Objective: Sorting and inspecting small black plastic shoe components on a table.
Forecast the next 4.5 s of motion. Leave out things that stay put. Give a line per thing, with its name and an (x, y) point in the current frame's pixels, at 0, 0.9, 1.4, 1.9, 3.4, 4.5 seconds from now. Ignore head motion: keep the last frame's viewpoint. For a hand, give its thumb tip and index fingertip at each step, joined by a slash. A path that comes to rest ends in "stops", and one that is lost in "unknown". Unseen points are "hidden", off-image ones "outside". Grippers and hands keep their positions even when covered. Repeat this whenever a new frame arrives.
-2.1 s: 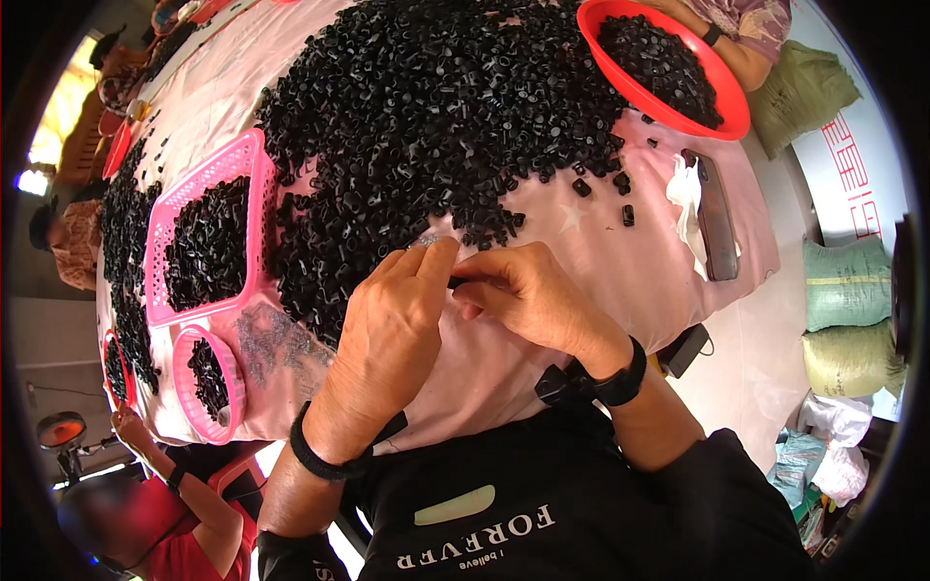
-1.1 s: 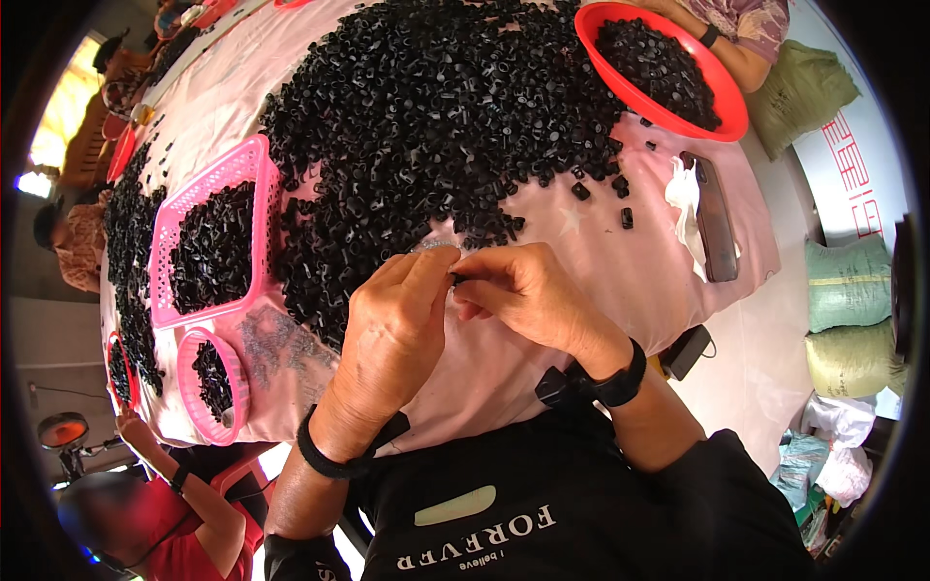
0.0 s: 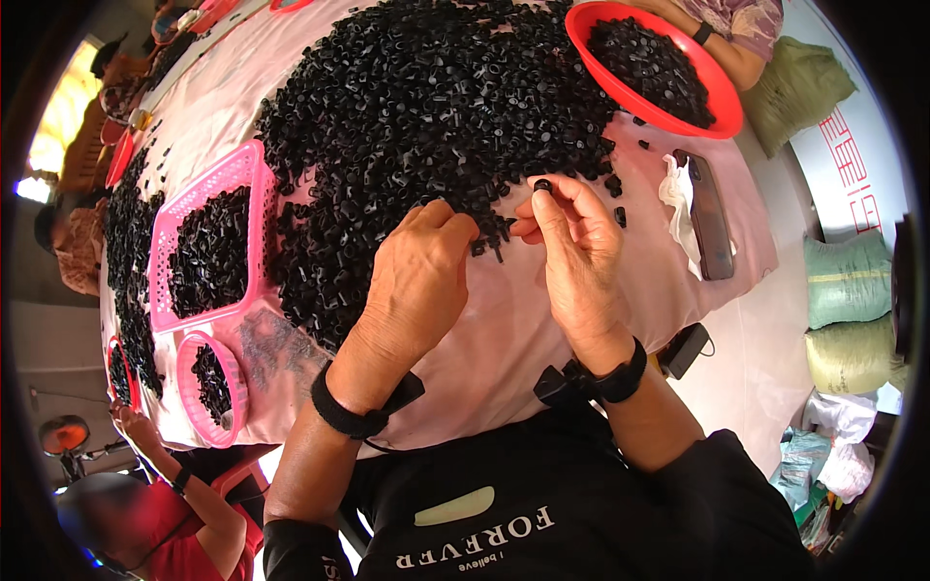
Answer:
small black plastic cap: (542, 186) (530, 190) (475, 230) (472, 234) (388, 207) hidden
left hand: (455, 244)/(467, 233) (478, 277)/(481, 269) (449, 233)/(460, 214) (455, 235)/(470, 215) (378, 215)/(367, 186) (428, 290)/(445, 280)
right hand: (535, 193)/(527, 181) (522, 200)/(521, 185) (474, 242)/(469, 226) (470, 242)/(461, 237) (508, 206)/(493, 218) (505, 216)/(504, 197)

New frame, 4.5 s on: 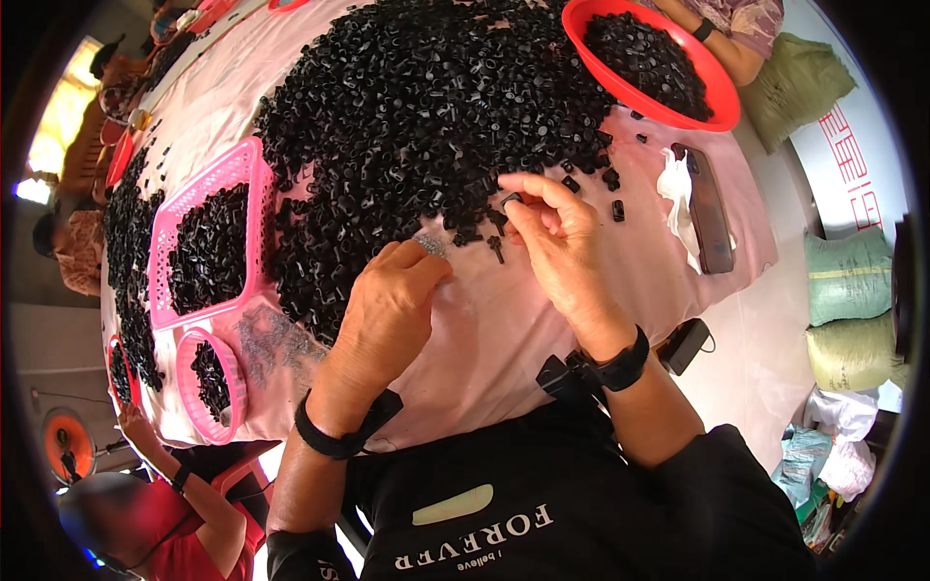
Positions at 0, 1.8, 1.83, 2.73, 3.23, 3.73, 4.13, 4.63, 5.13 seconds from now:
small black plastic cap: (510, 202) (467, 247) (465, 247) (459, 254) (462, 247) (460, 248) (466, 248) (470, 231) (503, 201)
left hand: (426, 285)/(443, 275) (431, 254)/(436, 244) (430, 254)/(434, 244) (439, 260)/(444, 251) (438, 257)/(440, 248) (440, 250)/(453, 235) (445, 244)/(448, 238) (439, 246)/(448, 234) (447, 264)/(458, 257)
right hand: (503, 210)/(502, 191) (467, 246)/(451, 242) (468, 246)/(450, 239) (461, 260)/(450, 225) (467, 254)/(460, 228) (468, 258)/(457, 228) (469, 256)/(460, 226) (477, 243)/(472, 219) (498, 212)/(501, 192)

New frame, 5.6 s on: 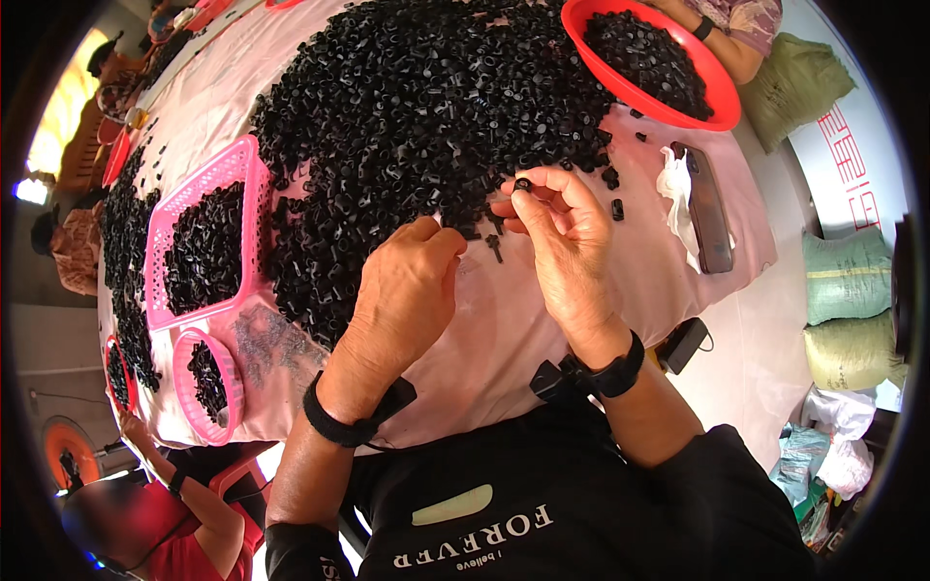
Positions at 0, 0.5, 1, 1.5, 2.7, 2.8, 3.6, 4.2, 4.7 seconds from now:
small black plastic cap: (522, 184) (525, 183) (528, 181) (530, 180) (485, 212) (480, 213) (480, 224) stops
left hand: (444, 257)/(457, 248) (432, 243)/(445, 235) (441, 238)/(459, 224) (436, 229)/(458, 218) (453, 206)/(464, 197) (454, 206)/(465, 197) (466, 208)/(472, 201) (463, 209)/(471, 199) (479, 250)/(481, 203)
right hand: (514, 193)/(516, 176) (514, 191)/(518, 177) (515, 190)/(521, 173) (518, 190)/(524, 173) (484, 222)/(480, 205) (481, 224)/(477, 207) (481, 221)/(469, 217) (480, 221)/(462, 219) (487, 216)/(466, 223)

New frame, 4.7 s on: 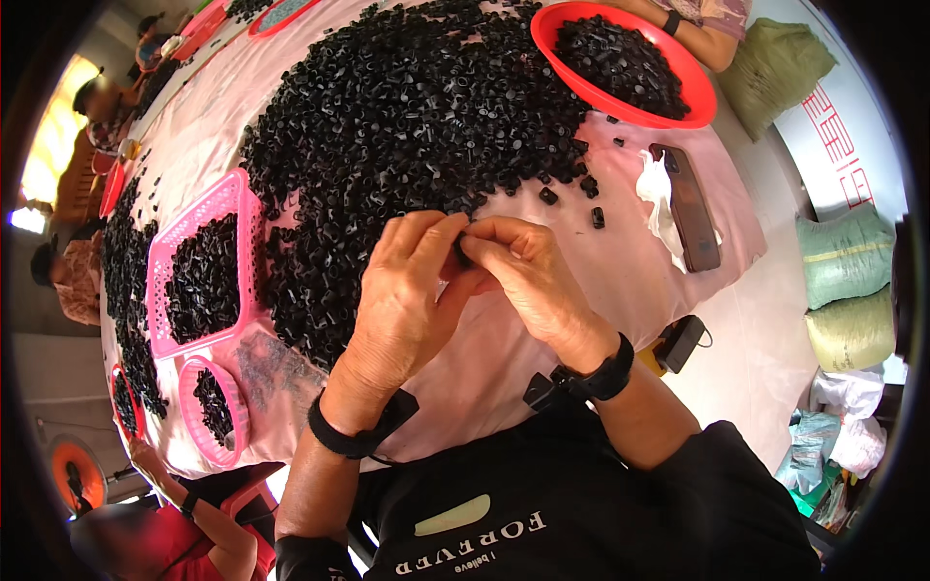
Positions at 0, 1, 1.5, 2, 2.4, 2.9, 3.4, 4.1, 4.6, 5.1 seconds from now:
small black plastic cap: hidden hidden (477, 247) (477, 232) (459, 249) (454, 243) (450, 253) (469, 229) (483, 212) (490, 206)
left hand: (462, 268)/(461, 223) (442, 260)/(436, 224) (365, 242)/(368, 229) (435, 286)/(441, 280) (429, 255)/(434, 245) (429, 257)/(434, 248) (432, 250)/(443, 240) (447, 248)/(448, 243) (414, 265)/(423, 258) (403, 275)/(413, 264)
right hand: (468, 235)/(449, 243) (463, 232)/(445, 247) (481, 249)/(472, 234) (480, 243)/(474, 229) (462, 254)/(453, 236) (466, 241)/(456, 237) (457, 260)/(446, 245) (459, 257)/(453, 245) (477, 222)/(471, 213) (484, 215)/(480, 205)

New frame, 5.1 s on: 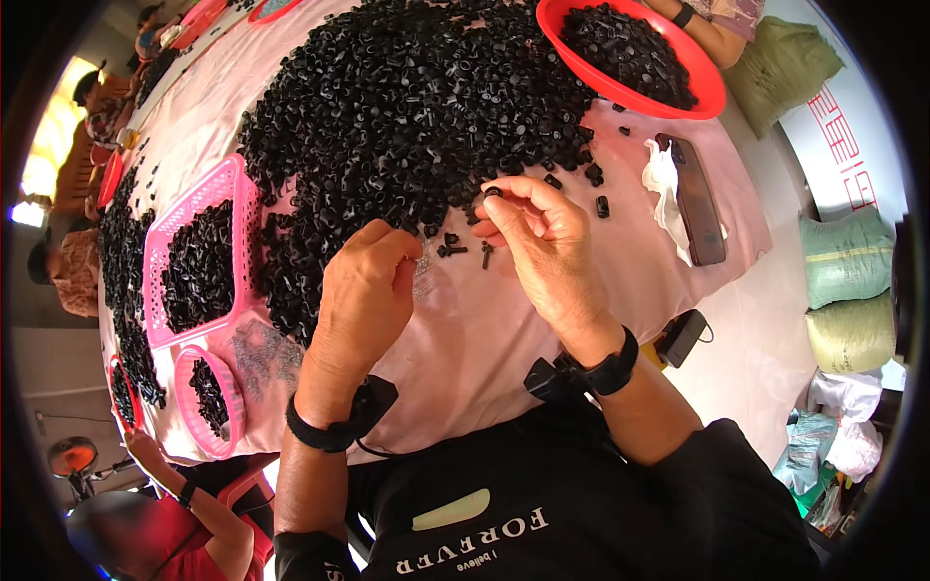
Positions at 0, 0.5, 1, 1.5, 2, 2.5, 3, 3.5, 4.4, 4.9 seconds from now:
small black plastic cap: (493, 192) (494, 192) (516, 178) (526, 174) (476, 208) (464, 221) (465, 234) hidden hidden hidden
small black plastic cap: hidden hidden hidden hidden hidden hidden hidden hidden (509, 206) (493, 223)
small black plastic plunger: hidden hidden hidden (493, 219) (458, 204) hidden hidden hidden hidden hidden
left hand: (402, 262)/(412, 251) (436, 237)/(446, 228) (455, 248)/(462, 231) (469, 245)/(476, 229) (442, 209)/(453, 196) (449, 213)/(461, 204) (471, 253)/(466, 200) (469, 254)/(468, 207) (451, 247)/(464, 234) (451, 230)/(473, 206)
right hand: (487, 201)/(482, 191) (487, 200)/(484, 186) (505, 190)/(504, 174) (516, 184)/(515, 168) (474, 214)/(472, 203) (459, 228)/(454, 230) (467, 223)/(454, 231) (467, 224)/(459, 247) (508, 217)/(509, 204) (502, 228)/(488, 207)

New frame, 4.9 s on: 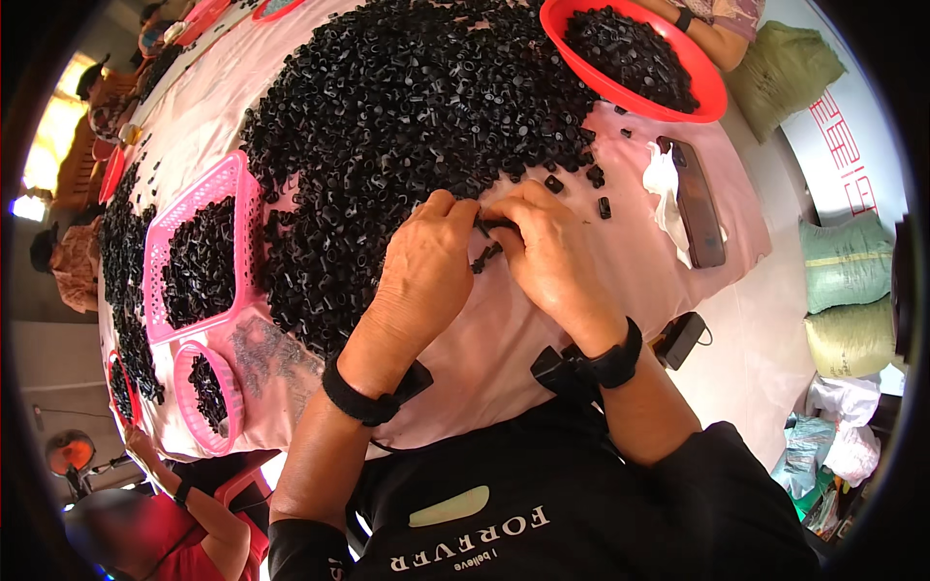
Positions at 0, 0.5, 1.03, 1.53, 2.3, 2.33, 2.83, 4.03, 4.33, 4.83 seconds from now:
small black plastic cap: (494, 224) (518, 203) (512, 213) (516, 210) (499, 218) (497, 218) hidden hidden hidden hidden
small black plastic cap: hidden hidden hidden hidden hidden hidden hidden (478, 221) (475, 222) (463, 238)
left hand: (453, 230)/(475, 206) (474, 253)/(489, 233) (484, 260)/(497, 237) (474, 271)/(491, 244) (412, 230)/(425, 203) (411, 226)/(425, 201) (417, 218)/(430, 195) (431, 258)/(440, 247) (423, 252)/(431, 242) (439, 234)/(452, 220)
right hand: (504, 229)/(490, 208) (520, 211)/(513, 198) (514, 215)/(508, 206) (520, 217)/(511, 204) (513, 220)/(497, 206) (512, 219)/(494, 205) (511, 214)/(484, 198) (484, 225)/(469, 214) (483, 227)/(468, 217) (470, 244)/(460, 234)

